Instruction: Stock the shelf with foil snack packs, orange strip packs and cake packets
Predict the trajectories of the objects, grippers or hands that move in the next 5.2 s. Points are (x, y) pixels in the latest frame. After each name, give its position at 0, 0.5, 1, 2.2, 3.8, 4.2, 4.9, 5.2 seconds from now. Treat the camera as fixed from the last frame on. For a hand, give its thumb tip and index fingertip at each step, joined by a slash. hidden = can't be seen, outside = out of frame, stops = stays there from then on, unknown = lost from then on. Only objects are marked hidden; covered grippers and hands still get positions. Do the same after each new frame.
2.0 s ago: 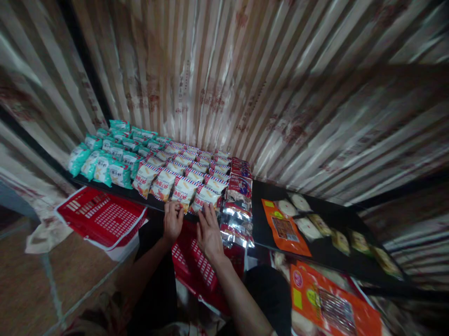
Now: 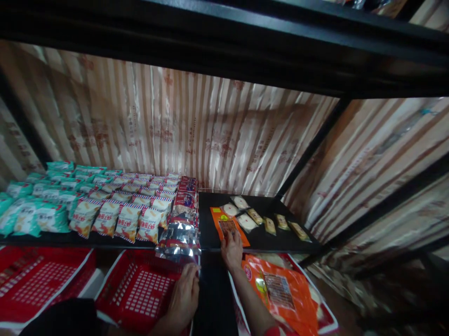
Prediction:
orange snack strip pack: (229, 227) (225, 228) (234, 212) (260, 265) (270, 277) (266, 264) (245, 256) (242, 249)
left hand: (194, 281)/(202, 270) (219, 306)/(224, 291) outside outside/(258, 334) (266, 270)/(254, 257) (268, 254)/(263, 247) (250, 243)/(249, 243) (241, 238)/(242, 238)
right hand: (225, 238)/(226, 230) (230, 241)/(237, 229) (251, 210)/(245, 208) (295, 292)/(281, 275) (289, 277)/(272, 263) (272, 257)/(260, 246) (253, 250)/(246, 239) (252, 241)/(249, 233)

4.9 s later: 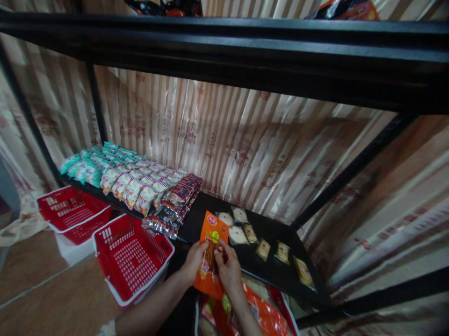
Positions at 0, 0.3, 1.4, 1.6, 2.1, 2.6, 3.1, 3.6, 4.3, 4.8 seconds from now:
orange snack strip pack: (210, 255) (212, 249) (217, 215) (223, 217) (216, 205) (211, 199) stops
left hand: (213, 239)/(215, 242) (210, 235)/(212, 237) (206, 215)/(205, 208) (210, 216)/(211, 210) (207, 205)/(206, 200) (206, 203)/(207, 201) (208, 204)/(211, 204) (208, 204)/(211, 205) (221, 217)/(225, 216) outside/(261, 324)
right hand: (217, 250)/(218, 241) (222, 243)/(226, 238) (223, 214)/(223, 214) (228, 215)/(228, 215) (221, 207)/(220, 204) (217, 202)/(215, 200) (215, 202)/(217, 197) (213, 204)/(213, 202) (227, 220)/(225, 214) (278, 304)/(275, 299)

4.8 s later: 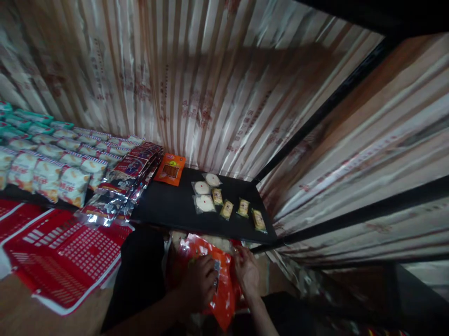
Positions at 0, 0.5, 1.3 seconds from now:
orange snack strip pack: (209, 275) (201, 266) (195, 265)
left hand: (214, 289)/(220, 275) (211, 291)/(214, 278) (204, 283)/(208, 277)
right hand: (236, 252)/(234, 247) (233, 259)/(227, 261) (213, 258)/(211, 251)

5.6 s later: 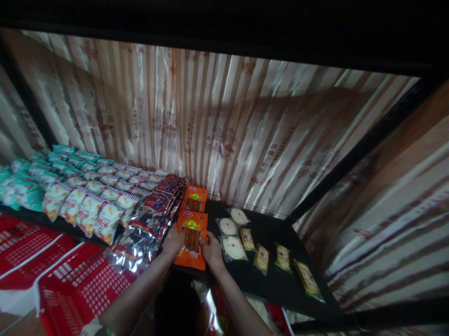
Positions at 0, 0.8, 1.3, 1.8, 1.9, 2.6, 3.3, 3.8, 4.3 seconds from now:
orange snack strip pack: (192, 239) (193, 223) (194, 214) (195, 211) (195, 210) (194, 207) stops
left hand: (183, 231)/(181, 226) (187, 222)/(186, 217) (190, 223)/(190, 217) (191, 217)/(191, 211) stops
right hand: (203, 238)/(200, 234) (201, 223)/(203, 216) (202, 215)/(203, 208) (202, 211)/(201, 205) stops

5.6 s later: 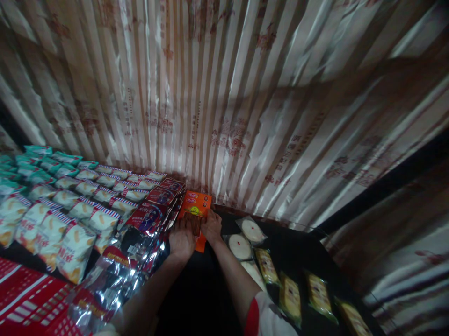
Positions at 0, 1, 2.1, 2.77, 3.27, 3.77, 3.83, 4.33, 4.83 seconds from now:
left hand: (192, 234)/(189, 223) (220, 320)/(222, 296) outside outside outside unknown
right hand: (205, 219)/(206, 210) (221, 300)/(212, 283) outside outside outside unknown

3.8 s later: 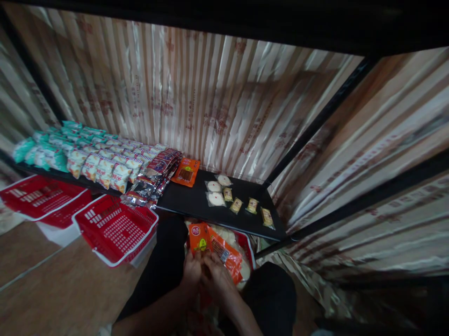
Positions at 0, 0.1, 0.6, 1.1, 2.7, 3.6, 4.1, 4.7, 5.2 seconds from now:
orange snack strip pack: (203, 251) (203, 250) (204, 251) (198, 237) (185, 187) (187, 175) (187, 172) stops
right hand: (204, 270)/(197, 268) (203, 269)/(197, 267) (218, 243)/(217, 237) (210, 233)/(208, 232) (195, 189)/(196, 185) (196, 178)/(194, 177) stops

